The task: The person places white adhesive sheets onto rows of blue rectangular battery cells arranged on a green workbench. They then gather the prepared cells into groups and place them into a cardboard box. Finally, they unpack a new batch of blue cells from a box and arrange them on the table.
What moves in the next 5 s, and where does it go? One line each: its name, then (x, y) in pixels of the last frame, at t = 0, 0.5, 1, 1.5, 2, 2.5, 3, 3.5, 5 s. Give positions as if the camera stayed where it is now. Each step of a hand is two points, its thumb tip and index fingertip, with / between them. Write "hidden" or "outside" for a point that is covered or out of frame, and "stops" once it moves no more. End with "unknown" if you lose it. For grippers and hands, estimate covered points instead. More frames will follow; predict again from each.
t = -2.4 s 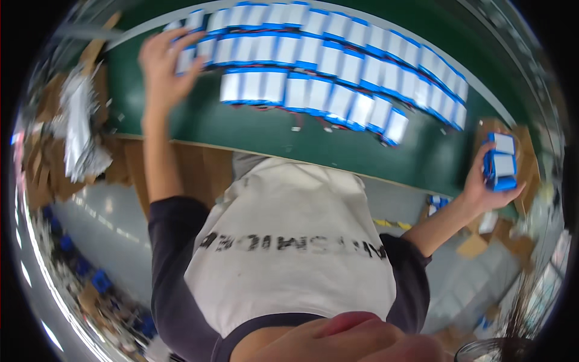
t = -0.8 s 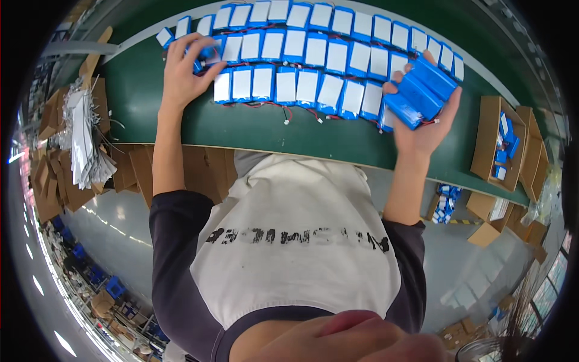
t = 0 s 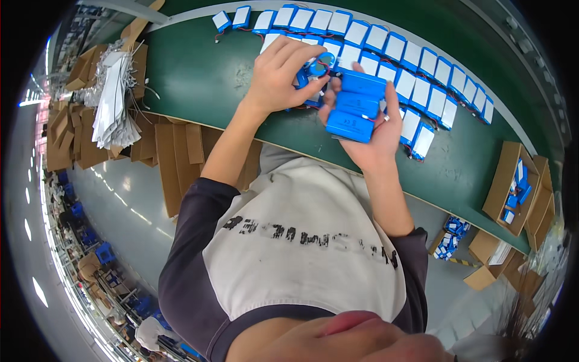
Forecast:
bunch of blue battery cells: (314, 71) (285, 99) (354, 121) (534, 209) hidden hidden hidden hidden hidden
bunch of blue battery cells: (356, 106) (358, 111) (350, 148) (533, 217) hidden hidden hidden hidden hidden
bunch of blue battery cells: (232, 19) (232, 19) (232, 19) (232, 19) (257, 20) (277, 5) (293, 8) (292, 9) (522, 183)
bunch of blue battery cells: (483, 106) (483, 106) (483, 106) (483, 106) (472, 95) (471, 76) (453, 67) (457, 68) (522, 187)
left hand: (320, 73)/(321, 49) (295, 113)/(303, 93) (349, 136)/(368, 106) (246, 29)/(245, 10) (263, 30)/(268, 4) (283, 16)/outside (295, 20)/(305, 1) (300, 22)/(305, 2) (385, 39)/(397, 29)
right hand: (391, 84)/(355, 64) (393, 92)/(354, 71) (395, 102)/(355, 82) (541, 211)/(547, 201) (457, 100)/(473, 80) (458, 81)/(476, 66) (441, 76)/(444, 57) (445, 73)/(453, 55) (519, 177)/(527, 178)

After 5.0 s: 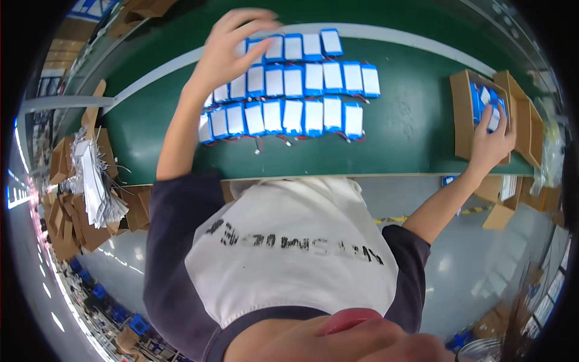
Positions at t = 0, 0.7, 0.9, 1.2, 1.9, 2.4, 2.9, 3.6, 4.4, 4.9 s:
bunch of blue battery cells: (246, 50) (250, 43) (254, 44) (246, 39) (206, 85) (192, 86) (189, 80) (210, 70) (218, 68) (201, 80)
bunch of blue battery cells: (321, 44) (320, 31) (305, 32) (307, 27) (358, 72) (381, 70) (383, 58) (400, 67) (404, 73) (406, 74)
left hand: (278, 46)/(285, 31) (251, 59)/(256, 29) (259, 61)/(268, 26) (250, 49)/(255, 23) (216, 102)/(217, 76) (203, 97)/(198, 72) (195, 89)/(192, 71) (216, 83)/(216, 61) (226, 86)/(231, 61) (212, 90)/(207, 67)
right hand: (482, 105)/(492, 101) (324, 47)/(314, 21) (309, 53)/(299, 26) (313, 39)/(304, 17) (360, 89)/(347, 67) (371, 81)/(368, 56) (369, 65)/(374, 45) (393, 65)/(396, 48) (401, 71)/(401, 52) (423, 61)/(409, 48)

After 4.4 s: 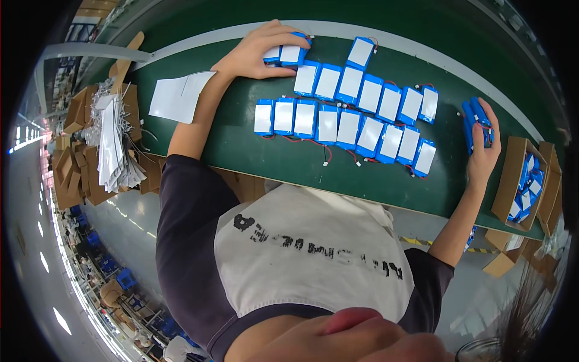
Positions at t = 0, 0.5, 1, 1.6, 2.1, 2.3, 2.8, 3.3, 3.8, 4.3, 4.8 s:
bunch of blue battery cells: (287, 52) (265, 60) (503, 140) (530, 193) hidden hidden hidden hidden hidden hidden hidden
bunch of blue battery cells: (477, 125) (479, 128) (475, 147) (525, 200) hidden hidden hidden hidden hidden hidden hidden
bunch of blue battery cells: (274, 117) (274, 117) (274, 117) (289, 118) (300, 120) (299, 123) (299, 86) (313, 91) (312, 92) (410, 48) (533, 182)
bunch of blue battery cells: (416, 152) (416, 152) (416, 152) (416, 152) (399, 144) (400, 159) (431, 109) (418, 117) (421, 110) (539, 178) (541, 184)
left hand: (292, 74)/(304, 48) (275, 74)/(277, 47) (489, 158)/(525, 165) (499, 141)/(515, 132) (314, 140)/(317, 102) (304, 144)/(312, 106) (315, 111)/(319, 76) (320, 114)/(337, 87) (313, 109)/(334, 85) (432, 80)/(435, 30) (521, 197)/(537, 189)
right hand: (475, 122)/(479, 103) (499, 124)/(488, 102) (523, 158)/(513, 118) (524, 202)/(535, 197) (381, 160)/(401, 123) (384, 170)/(405, 138) (411, 126)/(427, 87) (405, 132)/(403, 100) (408, 122)/(406, 92) (546, 192)/(552, 170) (543, 180)/(549, 170)

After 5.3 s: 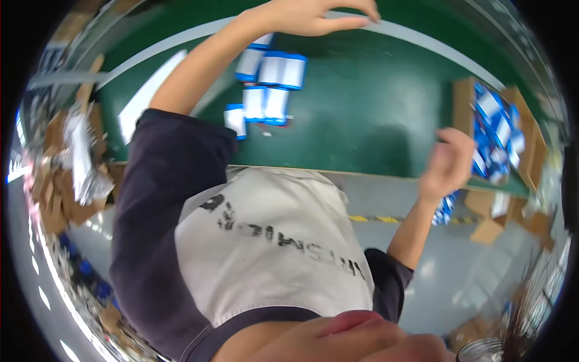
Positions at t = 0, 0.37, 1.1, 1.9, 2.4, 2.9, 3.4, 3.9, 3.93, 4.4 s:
bunch of blue battery cells: (254, 54) (244, 51) (209, 78) (273, 91) (518, 164) (509, 161) hidden hidden hidden hidden
bunch of blue battery cells: (282, 70) (279, 68) (302, 72) (386, 117) (494, 153) (493, 157) hidden hidden hidden hidden
left hand: (362, 32)/(372, 27) (259, 41)/(266, 31) (242, 89)/(242, 66) (282, 113)/(293, 81) (494, 170)/(516, 159) (487, 162)/(510, 161) (499, 156)/(515, 145) (502, 113)/(517, 104) (495, 105)/(510, 94) (445, 94)/(458, 76)
right hand: (444, 146)/(445, 134) (278, 79)/(265, 63) (291, 87)/(286, 68) (372, 125)/(383, 101) (473, 147)/(492, 147) (511, 163)/(512, 145) (493, 160)/(503, 159) (480, 157)/(503, 156) (478, 159)/(502, 158) (480, 157)/(504, 168)

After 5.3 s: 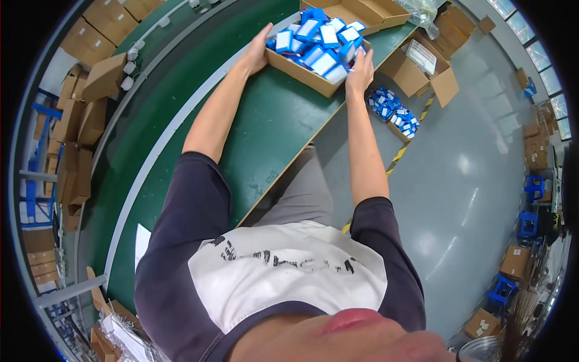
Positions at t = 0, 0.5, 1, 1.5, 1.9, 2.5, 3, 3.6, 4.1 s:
shallow open cardboard box: (317, 52) (322, 94) (323, 97) (321, 103) (319, 104) (319, 104) (320, 102) (322, 95) (356, 137)
blue battery cell: (284, 42) (284, 42) (272, 162) (290, 32) (315, 48) (281, 40) (291, 54) hidden hidden
left hand: (273, 23)/(290, 35) (275, 77)/(287, 72) (275, 185)/(288, 181) (317, 38)/(315, 30) (332, 51)/(331, 46) (297, 26)/(297, 25) (314, 43)/(317, 37) (273, 52)/(287, 55) (292, 90)/(315, 100)
right hand: (366, 54)/(371, 49) (377, 94)/(372, 84) (376, 101)/(368, 91) (394, 108)/(380, 96) (347, 63)/(348, 63) (327, 54)/(331, 48) (385, 97)/(378, 88) (381, 102)/(375, 88) (396, 147)/(396, 131)

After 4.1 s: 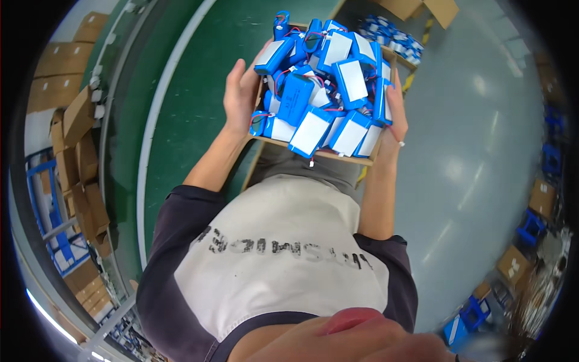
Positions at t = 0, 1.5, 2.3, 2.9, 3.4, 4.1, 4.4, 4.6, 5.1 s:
shallow open cardboard box: (323, 93) (369, 129) (376, 129) (376, 129) (376, 129) hidden hidden hidden hidden
left hand: (237, 56)/(278, 53) (337, 102)/(346, 103) (326, 130)/(325, 133) unknown
right hand: (390, 88)/(388, 66) (399, 134)/(393, 125) (393, 143)/(395, 140) (336, 176)/(330, 169) (240, 124)/(238, 106) (250, 311)/(250, 311) (259, 286)/(253, 282) (257, 287)/(252, 282) (275, 280)/(267, 287)

